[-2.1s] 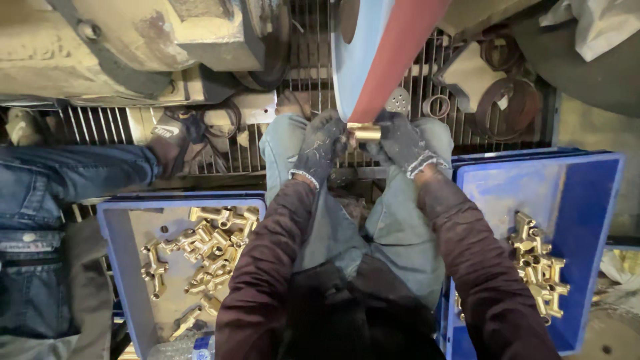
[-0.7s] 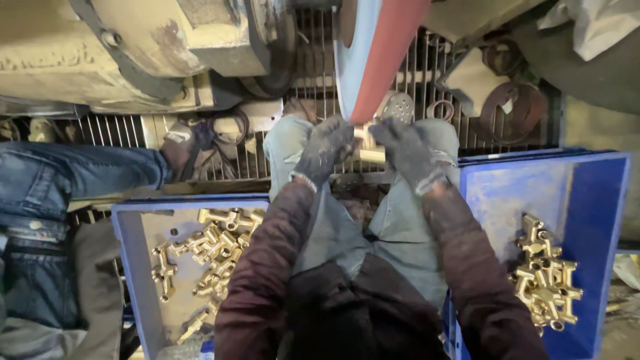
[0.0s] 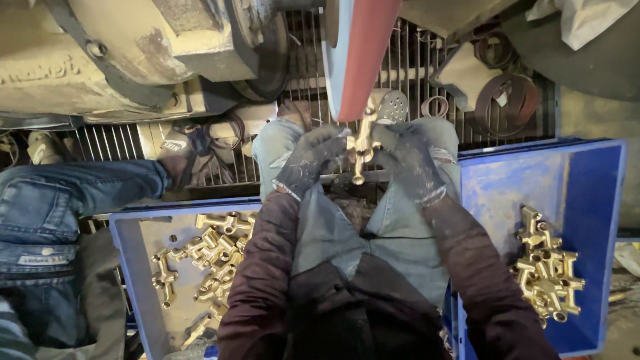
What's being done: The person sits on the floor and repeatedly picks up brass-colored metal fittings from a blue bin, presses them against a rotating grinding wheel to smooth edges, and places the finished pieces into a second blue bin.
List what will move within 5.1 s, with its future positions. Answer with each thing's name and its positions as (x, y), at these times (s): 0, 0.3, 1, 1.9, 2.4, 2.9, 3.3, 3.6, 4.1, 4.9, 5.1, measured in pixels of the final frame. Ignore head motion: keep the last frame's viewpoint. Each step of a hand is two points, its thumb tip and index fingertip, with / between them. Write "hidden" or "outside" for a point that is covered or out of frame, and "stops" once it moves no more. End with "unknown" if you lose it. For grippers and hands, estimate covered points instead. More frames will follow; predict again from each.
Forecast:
brass faucet fitting: (364, 142) (359, 136) (358, 135) (226, 230) hidden hidden hidden hidden hidden hidden hidden
brass faucet fitting: hidden hidden hidden hidden hidden (470, 276) (466, 271) (493, 250) (525, 227) (372, 180) (372, 166)
left hand: (342, 142)/(348, 137) (342, 126)/(339, 133) (339, 124)/(343, 129) (212, 230)/(211, 217) (189, 231)/(188, 223) (339, 173)/(335, 159) (349, 169)/(342, 153) (349, 170)/(339, 149) (357, 189)/(361, 179) (326, 172)/(328, 155) (331, 164)/(331, 146)
right hand: (401, 134)/(385, 125) (373, 131)/(366, 115) (375, 126)/(369, 123) (325, 189)/(314, 174) (336, 177)/(328, 167) (497, 237)/(506, 226) (453, 264)/(459, 258) (484, 237)/(481, 237) (516, 210)/(513, 190) (406, 184)/(404, 161) (408, 164)/(403, 148)

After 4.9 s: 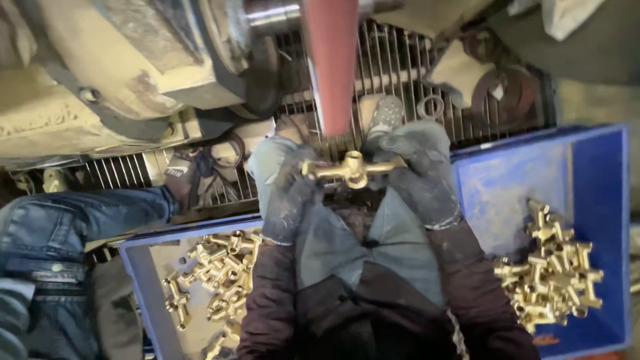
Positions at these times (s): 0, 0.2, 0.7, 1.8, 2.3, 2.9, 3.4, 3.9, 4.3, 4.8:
brass faucet fitting: (354, 170) (353, 157) (344, 135) (336, 151) (331, 137) (327, 129) (327, 135) (358, 137) (353, 133) (381, 169)
left hand: (313, 169)/(314, 153) (316, 161)/(315, 144) (306, 120)/(314, 117) (307, 154)/(309, 145) (313, 151)/(310, 138) (291, 118)/(304, 129) (312, 148)/(312, 144) (319, 133)/(329, 135) (311, 120)/(326, 132) (330, 184)/(335, 164)
right hand: (391, 171)/(385, 148) (393, 152)/(386, 137) (378, 136)/(376, 132) (381, 138)/(375, 134) (360, 135)/(360, 131) (382, 123)/(371, 126) (361, 121)/(358, 130) (389, 124)/(383, 126) (370, 139)/(368, 136) (391, 154)/(381, 150)

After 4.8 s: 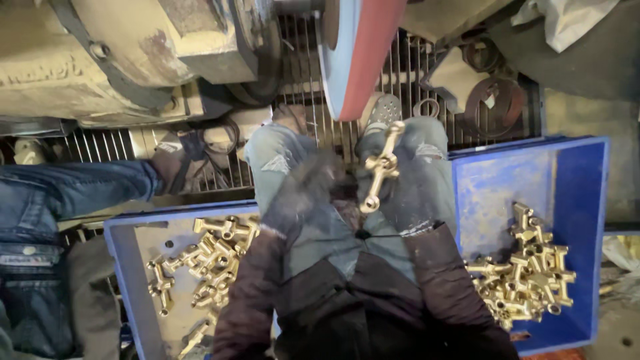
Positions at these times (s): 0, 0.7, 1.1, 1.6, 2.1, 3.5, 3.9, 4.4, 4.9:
brass faucet fitting: (383, 165) (361, 133) (349, 126) (352, 118) (359, 132) (335, 124) (341, 139) (352, 126) (351, 134)
left hand: (331, 176)/(336, 156) (318, 128)/(318, 119) (305, 108)/(311, 101) (306, 114)/(318, 111) (318, 128)/(321, 128) (299, 123)/(308, 126) (317, 146)/(319, 149) (309, 118)/(319, 122) (320, 120)/(332, 123)
right hand: (392, 151)/(382, 146) (391, 141)/(392, 123) (382, 120)/(380, 115) (391, 108)/(385, 105) (395, 123)/(389, 125) (380, 118)/(370, 128) (372, 112)/(363, 136) (388, 111)/(379, 114) (360, 148)/(368, 137)

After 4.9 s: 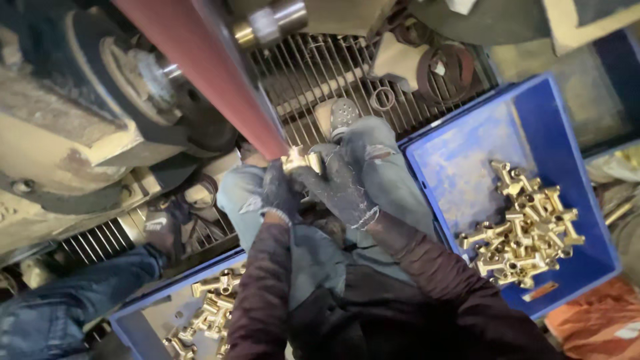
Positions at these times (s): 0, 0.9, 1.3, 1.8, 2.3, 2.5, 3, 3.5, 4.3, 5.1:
brass faucet fitting: (299, 161) (328, 167) (320, 193) (309, 169) (303, 154) (302, 168) (307, 161) (304, 157) (314, 169) (303, 163)
left hand: (270, 158)/(284, 155) (275, 205)/(267, 185) (301, 193)/(302, 181) (288, 175)/(295, 175) (280, 159)/(283, 163) (279, 159)/(281, 160) (283, 158)/(285, 166) (282, 159)/(283, 166) (288, 162)/(293, 164) (283, 162)/(283, 168)
right hand: (305, 174)/(309, 161) (328, 189)/(331, 159) (317, 213)/(305, 189) (319, 174)/(302, 152) (307, 164)/(300, 151) (309, 152)/(309, 155) (316, 148)/(307, 135) (300, 162)/(291, 147) (335, 160)/(322, 149) (314, 151)/(303, 140)

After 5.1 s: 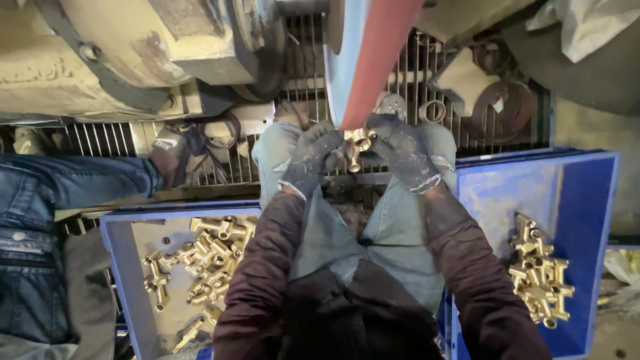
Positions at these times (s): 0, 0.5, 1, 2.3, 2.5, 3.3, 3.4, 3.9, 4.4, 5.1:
pair of brass faucet fittings: hidden hidden hidden hidden hidden (510, 250) (508, 249) (514, 231) (484, 238) (476, 238)
left hand: (339, 133)/(336, 140) (333, 130)/(337, 130) (337, 140)/(347, 140) (275, 173)/(283, 169) (332, 168)/(328, 162) (353, 164)/(354, 165) (350, 162)/(351, 163) (349, 161)/(346, 164) (343, 157)/(340, 154) (344, 161)/(340, 159)
right hand: (374, 135)/(366, 120) (373, 125)/(368, 120) (383, 153)/(376, 145) (396, 166)/(392, 149) (480, 195)/(488, 184) (515, 261)/(535, 263) (516, 261)/(532, 262) (491, 230)/(526, 225) (484, 234)/(495, 230) (461, 234)/(476, 229)

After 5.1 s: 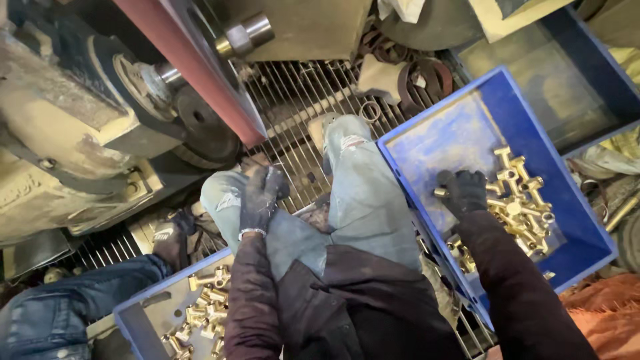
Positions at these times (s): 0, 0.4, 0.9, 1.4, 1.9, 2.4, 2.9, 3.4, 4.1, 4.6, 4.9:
pair of brass faucet fittings: (456, 191) (410, 154) (416, 158) stops
brass faucet fitting: hidden (493, 187) (488, 183) (486, 184) (448, 168) (426, 156) stops
brass faucet fitting: hidden hidden hidden hidden hidden hidden (467, 220) (482, 198) (418, 178) stops
right hand: (436, 193)/(445, 182) (393, 156)/(408, 138) (471, 176)/(492, 155) (482, 179)/(490, 170) (455, 165)/(456, 161) (469, 171)/(479, 161) (461, 213)/(467, 194) (471, 202)/(475, 186) (471, 186)/(480, 176) (483, 218)/(498, 216) (481, 216)/(496, 212)

